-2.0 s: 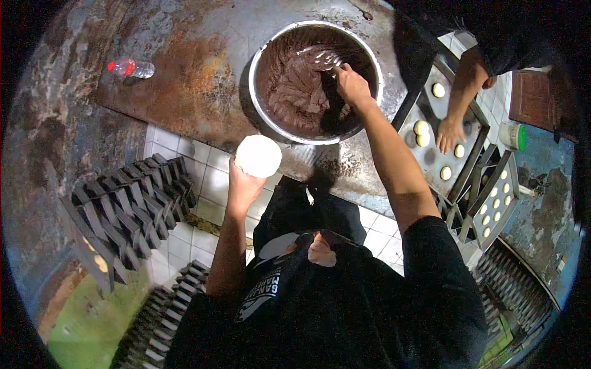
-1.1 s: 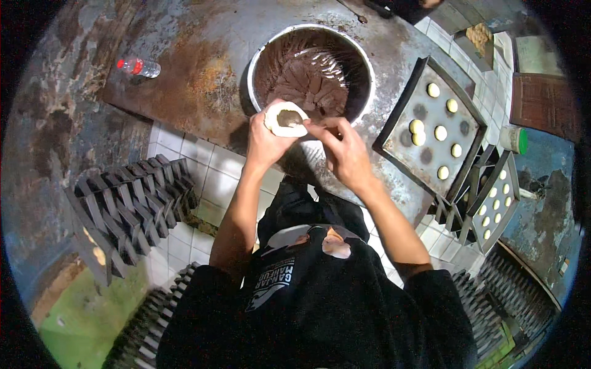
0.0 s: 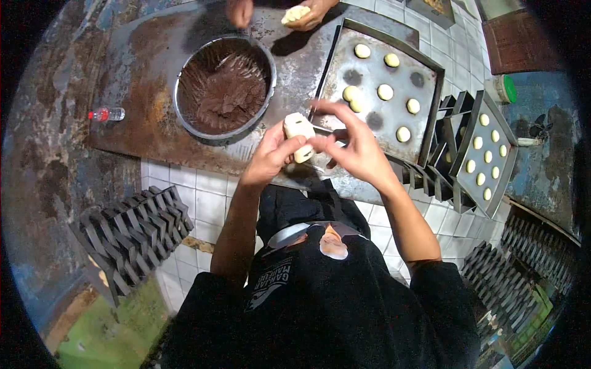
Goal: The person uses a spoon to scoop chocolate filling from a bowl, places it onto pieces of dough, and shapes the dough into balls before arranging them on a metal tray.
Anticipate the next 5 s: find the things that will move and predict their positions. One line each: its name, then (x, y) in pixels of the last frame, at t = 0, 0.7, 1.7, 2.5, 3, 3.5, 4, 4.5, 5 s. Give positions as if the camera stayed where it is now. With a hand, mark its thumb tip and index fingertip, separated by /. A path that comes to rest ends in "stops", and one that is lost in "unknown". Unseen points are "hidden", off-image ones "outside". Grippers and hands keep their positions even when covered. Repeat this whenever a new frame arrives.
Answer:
pale dough ball: (299, 137) (328, 136) (420, 158) (384, 119) (376, 119) (367, 119) stops
pale dough ball: (356, 104) (356, 104) (356, 104) (356, 104) (356, 105) (345, 104) (327, 102) (248, 96) (218, 127)
left hand: (305, 141)/(309, 128) (325, 130)/(333, 124) (429, 171)/(418, 119) (371, 141)/(364, 97) (303, 172)/(285, 143) (343, 109)/(354, 93) (308, 80)/(324, 95) (223, 72)/(246, 92) (219, 102)/(230, 100)
right hand: (311, 149)/(313, 124) (333, 150)/(339, 102) (401, 154)/(389, 131) (379, 125)/(382, 114) (364, 114)/(362, 101) (359, 126)/(356, 126) (325, 109)/(328, 100) (243, 84)/(247, 88) (202, 99)/(204, 109)

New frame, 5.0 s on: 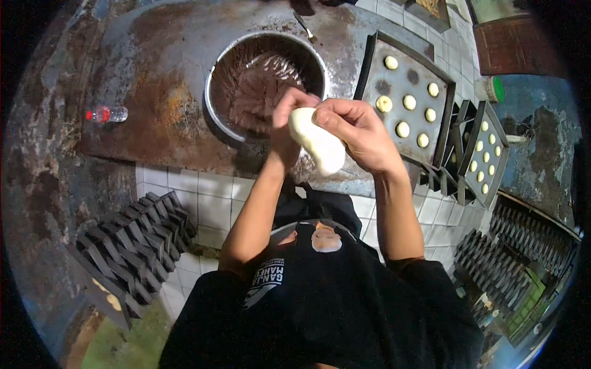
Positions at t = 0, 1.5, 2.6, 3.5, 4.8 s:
pale dough ball: (317, 140) (213, 161) (261, 143) (274, 130) (282, 153)
left hand: (307, 111)/(314, 109) (234, 162)/(224, 156) (278, 149)/(271, 139) (287, 136)/(278, 120) (296, 159)/(300, 146)
right hand: (317, 111)/(307, 119) (270, 129)/(273, 127) (311, 165)/(313, 156) (301, 192)/(314, 184) (294, 169)/(294, 114)

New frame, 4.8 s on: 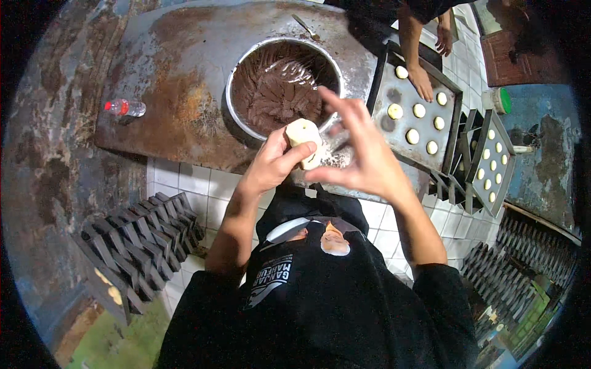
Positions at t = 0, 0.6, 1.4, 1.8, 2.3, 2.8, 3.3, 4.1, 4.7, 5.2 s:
pale dough ball: (304, 142) (335, 133) (443, 139) (425, 141) (402, 120) (383, 125) hidden hidden hidden hidden
left hand: (316, 150)/(319, 139) (340, 136)/(344, 126) (464, 153)/(456, 119) (435, 143)/(433, 117) (391, 143)/(378, 110) (294, 289)/(275, 285) (285, 274)/(285, 277) (214, 263)/(219, 260) (177, 301)/(182, 293) (148, 291)/(149, 283)
right hand: (315, 156)/(316, 106) (350, 148)/(360, 92) (434, 144)/(430, 127) (441, 169)/(436, 153) (401, 126)/(399, 116) (392, 104)/(380, 100) (397, 121)/(389, 123) (193, 192)/(202, 189) (119, 199)/(129, 194) (116, 197)/(126, 191)

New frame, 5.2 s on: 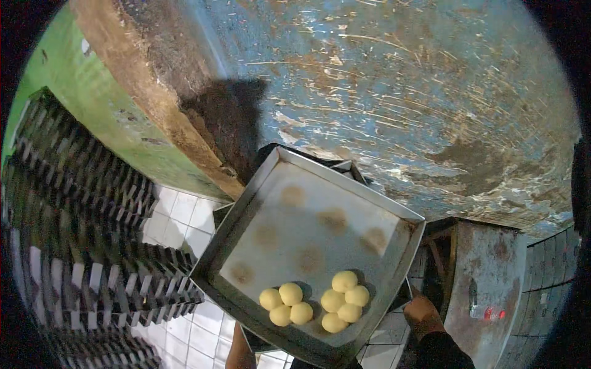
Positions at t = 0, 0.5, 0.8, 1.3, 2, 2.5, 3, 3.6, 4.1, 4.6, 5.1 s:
stack of metal trays: (307, 254) (310, 249) (356, 286) outside hidden hidden hidden hidden hidden hidden hidden
left hand: (246, 276)/(256, 270) (265, 255)/(274, 251) (317, 264)/(325, 260) (415, 368)/(414, 363) outside outside outside unknown
right hand: (399, 256)/(393, 258) (399, 256)/(394, 256) (417, 280)/(412, 275) outside unknown

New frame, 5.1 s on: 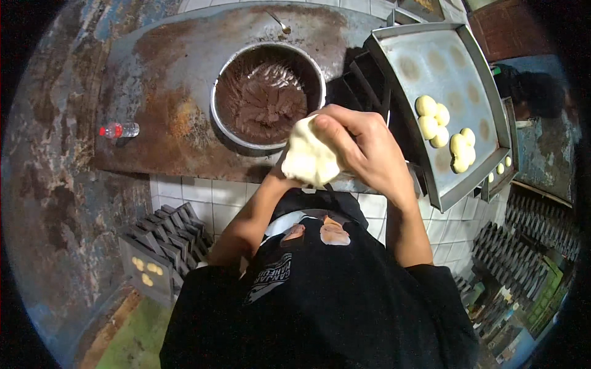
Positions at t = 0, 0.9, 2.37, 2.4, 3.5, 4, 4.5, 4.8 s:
metal spoon: hidden (305, 87) (327, 168) stops
pale dough ball: (312, 152) (218, 172) (292, 134) (295, 135) (331, 108) (402, 117) (450, 137) (433, 130)
left hand: (330, 152)/(329, 132) (221, 165)/(208, 154) (303, 162)/(304, 139) (303, 165)/(305, 140) (355, 112)/(342, 92) (487, 166)/(484, 126) (490, 167)/(497, 139) (468, 157)/(459, 102)
right hand: (319, 125)/(318, 129) (297, 85)/(299, 88) (292, 155)/(297, 126) (296, 151)/(299, 129) (369, 119)/(352, 105) (443, 163)/(446, 115) (490, 174)/(499, 149) (490, 173)/(496, 145)

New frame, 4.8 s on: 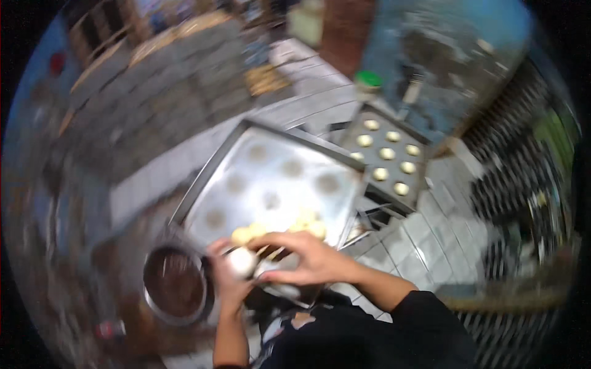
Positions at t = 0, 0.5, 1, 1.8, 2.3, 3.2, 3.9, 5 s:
metal spoon: (277, 296) (277, 296) (277, 296) hidden hidden hidden (232, 269) hidden
pale dough ball: (241, 262) (238, 187) (225, 192) (229, 188) stops
pale dough ball: (262, 255) (262, 255) (262, 255) (229, 277) (167, 320) (183, 348) (176, 351) (181, 332)
left hand: (261, 269)/(219, 239) (241, 231)/(204, 214) (226, 243)/(219, 235) (204, 264)/(230, 267) (147, 308)/(161, 308) (187, 348)/(179, 343) (184, 349)/(179, 345) (194, 338)/(192, 327)
right hand: (265, 277)/(251, 251) (240, 199)/(231, 184) (227, 199)/(218, 184) (240, 287)/(233, 276) (155, 308)/(160, 311) (214, 303)/(203, 299) (204, 291)/(207, 290) (183, 348)/(166, 320)

